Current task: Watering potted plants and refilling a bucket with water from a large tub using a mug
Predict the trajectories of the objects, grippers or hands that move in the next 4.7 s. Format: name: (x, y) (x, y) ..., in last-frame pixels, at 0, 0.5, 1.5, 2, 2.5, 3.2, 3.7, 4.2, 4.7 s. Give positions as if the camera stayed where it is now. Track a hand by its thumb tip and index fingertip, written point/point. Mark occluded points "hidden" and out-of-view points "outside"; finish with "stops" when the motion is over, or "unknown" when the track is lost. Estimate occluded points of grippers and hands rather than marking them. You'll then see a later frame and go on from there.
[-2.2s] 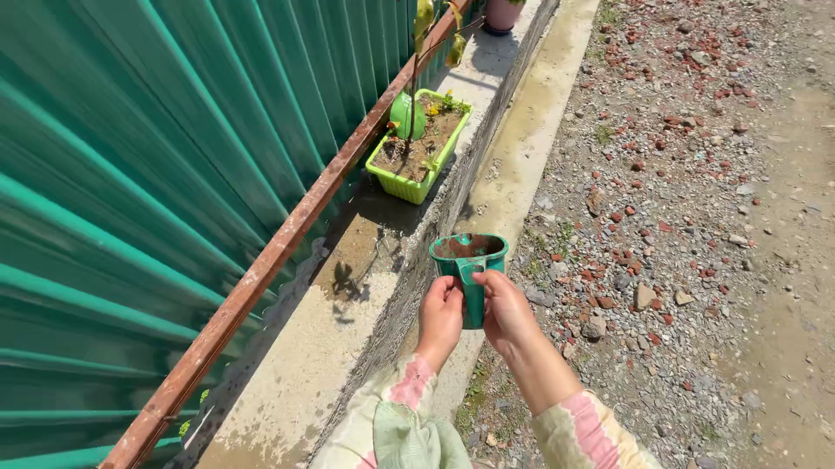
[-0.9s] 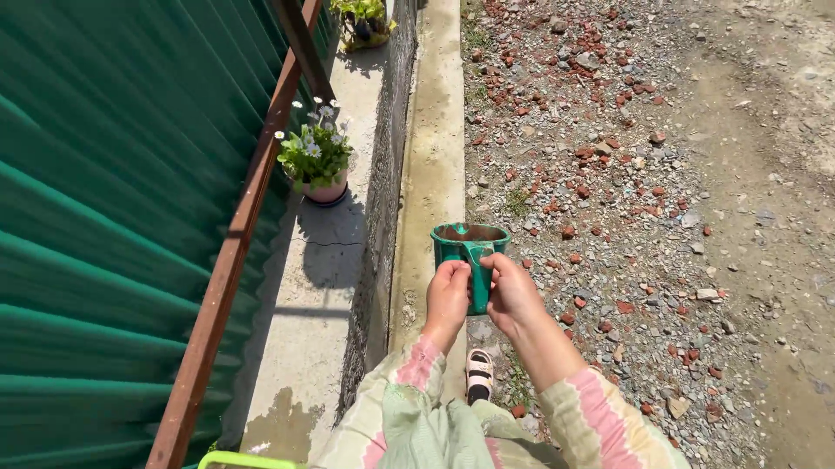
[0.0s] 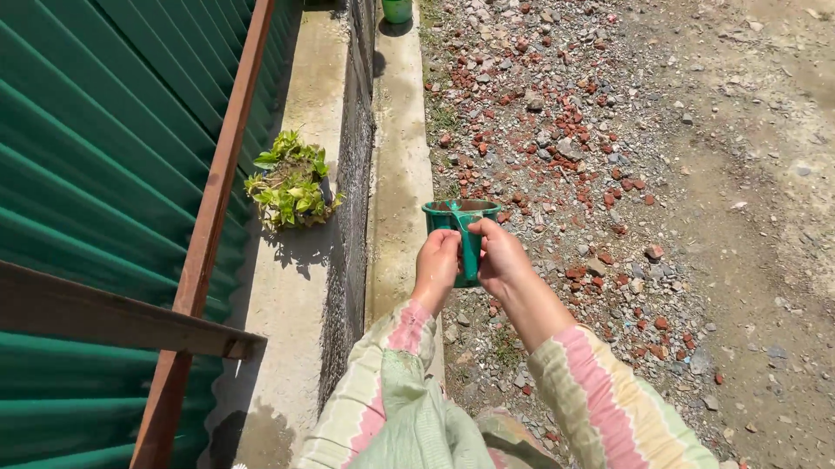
green plastic mug with spout: (462, 232) (450, 78) outside outside outside outside outside outside outside
green bucket with label: (397, 8) (397, 8) (397, 8) (397, 8) (397, 8) (399, 13) outside outside outside
left hand: (458, 235)/(461, 238) (447, 77)/(449, 83) outside outside outside (404, 20)/(402, 23) outside outside outside
right hand: (468, 232)/(467, 233) (455, 68)/(452, 78) outside outside outside outside outside outside outside

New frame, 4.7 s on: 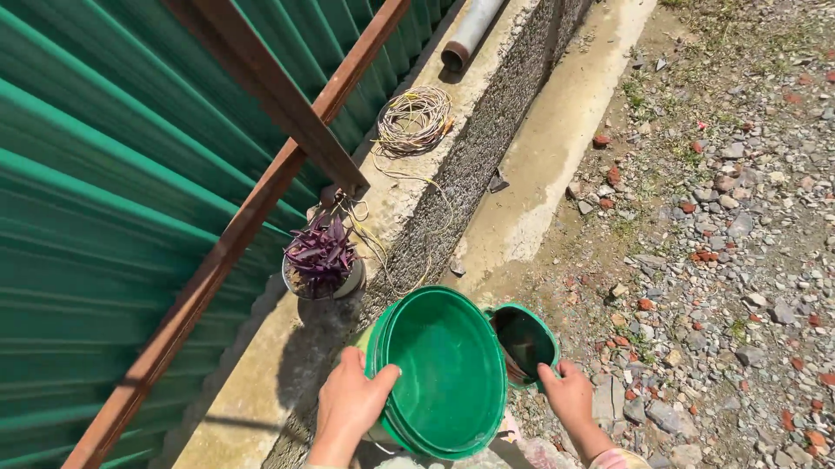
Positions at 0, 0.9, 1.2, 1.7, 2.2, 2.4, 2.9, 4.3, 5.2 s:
green plastic mug with spout: (524, 344) (457, 356) (468, 363) (473, 363) (468, 365) (467, 365) (468, 367) (471, 375) (472, 377)
green bucket with label: (433, 373) (357, 407) (356, 402) (364, 403) (363, 407) (359, 408) (346, 408) (324, 430) (324, 438)
left hand: (392, 368)/(365, 370) (313, 389)/(269, 410) (315, 385)/(267, 407) (316, 386)/(267, 409) (319, 388)/(268, 412) (317, 389)/(268, 413) (314, 392)/(262, 412) (325, 407)/(266, 430) (350, 414)/(281, 430)
right hand: (543, 367)/(560, 384) (482, 373)/(505, 385) (496, 379)/(517, 392) (502, 380)/(525, 394) (497, 381)/(519, 397) (496, 382)/(519, 397) (499, 383)/(521, 397) (500, 389)/(524, 405) (500, 391)/(525, 405)

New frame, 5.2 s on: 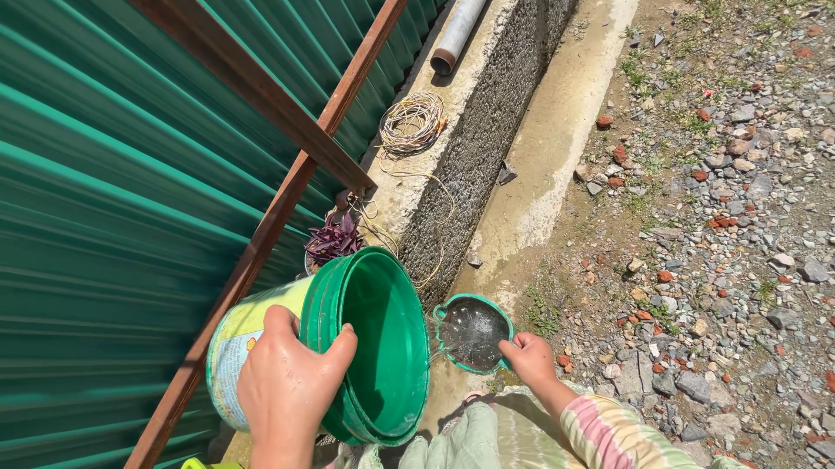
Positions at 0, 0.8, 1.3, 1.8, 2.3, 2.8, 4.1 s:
green plastic mug with spout: (475, 334) (465, 337) (461, 338) (444, 327) (390, 304) (293, 377) outside
green bucket with label: (329, 349) (304, 362) (314, 357) (294, 361) (288, 370) (220, 384) hidden
left hand: (346, 329)/(296, 343) (336, 341)/(282, 356) (307, 347)/(263, 368) (267, 424)/(270, 418) (292, 414)/(302, 435) (249, 455)/(269, 434) outside
right hand: (502, 344)/(525, 353) (493, 344)/(515, 353) (490, 345)/(512, 350) (473, 327)/(491, 330) (419, 298)/(429, 293) (317, 337)/(317, 343) outside

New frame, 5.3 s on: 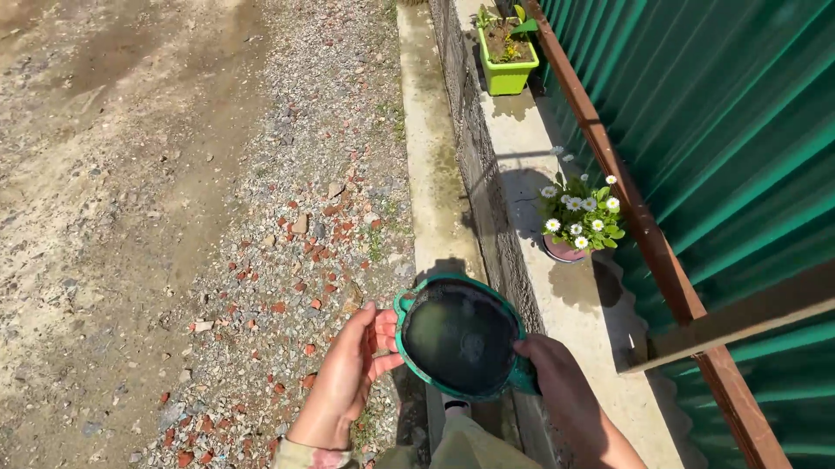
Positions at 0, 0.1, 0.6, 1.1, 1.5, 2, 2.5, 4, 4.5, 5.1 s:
green plastic mug with spout: (461, 336) (454, 281) (424, 100) (405, 5) outside outside outside outside outside outside
left hand: (371, 305)/(400, 320) (369, 249)/(397, 264) (368, 74)/(385, 84) outside outside outside outside outside outside outside
right hand: (519, 341)/(514, 352) (508, 283)/(506, 282) (461, 110)/(460, 119) (435, 19)/(438, 22) outside outside outside outside outside outside

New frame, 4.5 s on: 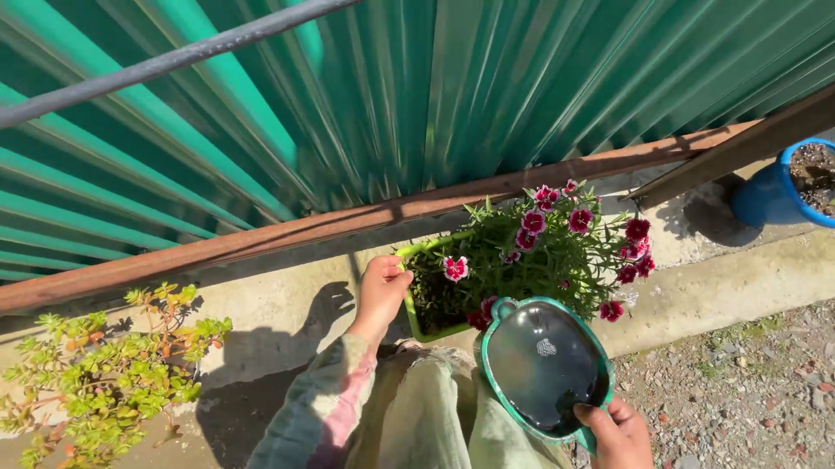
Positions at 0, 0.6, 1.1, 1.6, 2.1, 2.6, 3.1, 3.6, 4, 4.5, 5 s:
green plastic mug with spout: (547, 369) (484, 364) (475, 361) (472, 360) (473, 359) (473, 359) (471, 359) (470, 358) (471, 358) (488, 375) (547, 401)
left hand: (409, 272)/(400, 261) (415, 303)/(411, 295) (415, 302)/(412, 296) (416, 301)/(412, 295) (417, 301)/(412, 296) (416, 300)/(412, 296) (416, 300)/(412, 295) (416, 300)/(412, 296) (417, 300)/(412, 296) (407, 312)/(391, 300) (492, 318)/(525, 304)
right hand: (578, 411)/(580, 398) (506, 401)/(512, 414) (495, 394)/(510, 415) (493, 390)/(507, 414) (494, 389)/(511, 413) (493, 388)/(503, 411) (492, 387)/(507, 412) (491, 385)/(507, 411) (491, 384)/(509, 412) (506, 410)/(503, 412) (565, 441)/(585, 464)

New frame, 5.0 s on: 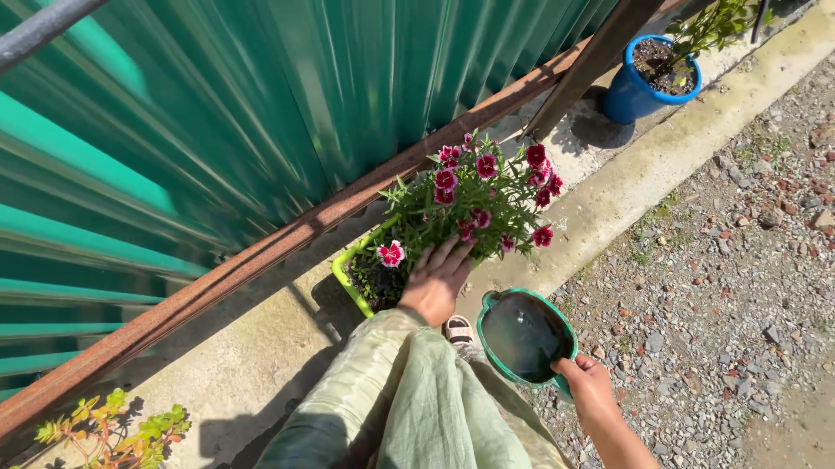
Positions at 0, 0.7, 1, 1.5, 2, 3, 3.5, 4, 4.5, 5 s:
green plastic mug with spout: (526, 337) (501, 300) (499, 298) (536, 294) (584, 216) (559, 147) (568, 142) (573, 142) stops
left hand: (450, 284)/(474, 259) (418, 279)/(431, 247) (420, 280)/(433, 249) (420, 284)/(443, 247) (452, 198)/(462, 186) (451, 222)/(454, 209) (453, 226)/(459, 214) (439, 230)/(452, 209) stops
right hand: (554, 365)/(576, 376) (526, 315)/(532, 322) (523, 310)/(528, 318) (579, 299)/(577, 309) (660, 212)/(643, 211) (623, 114)/(611, 115) (633, 106)/(616, 110) (639, 108)/(619, 112) (644, 107)/(628, 119) (641, 109)/(619, 118)

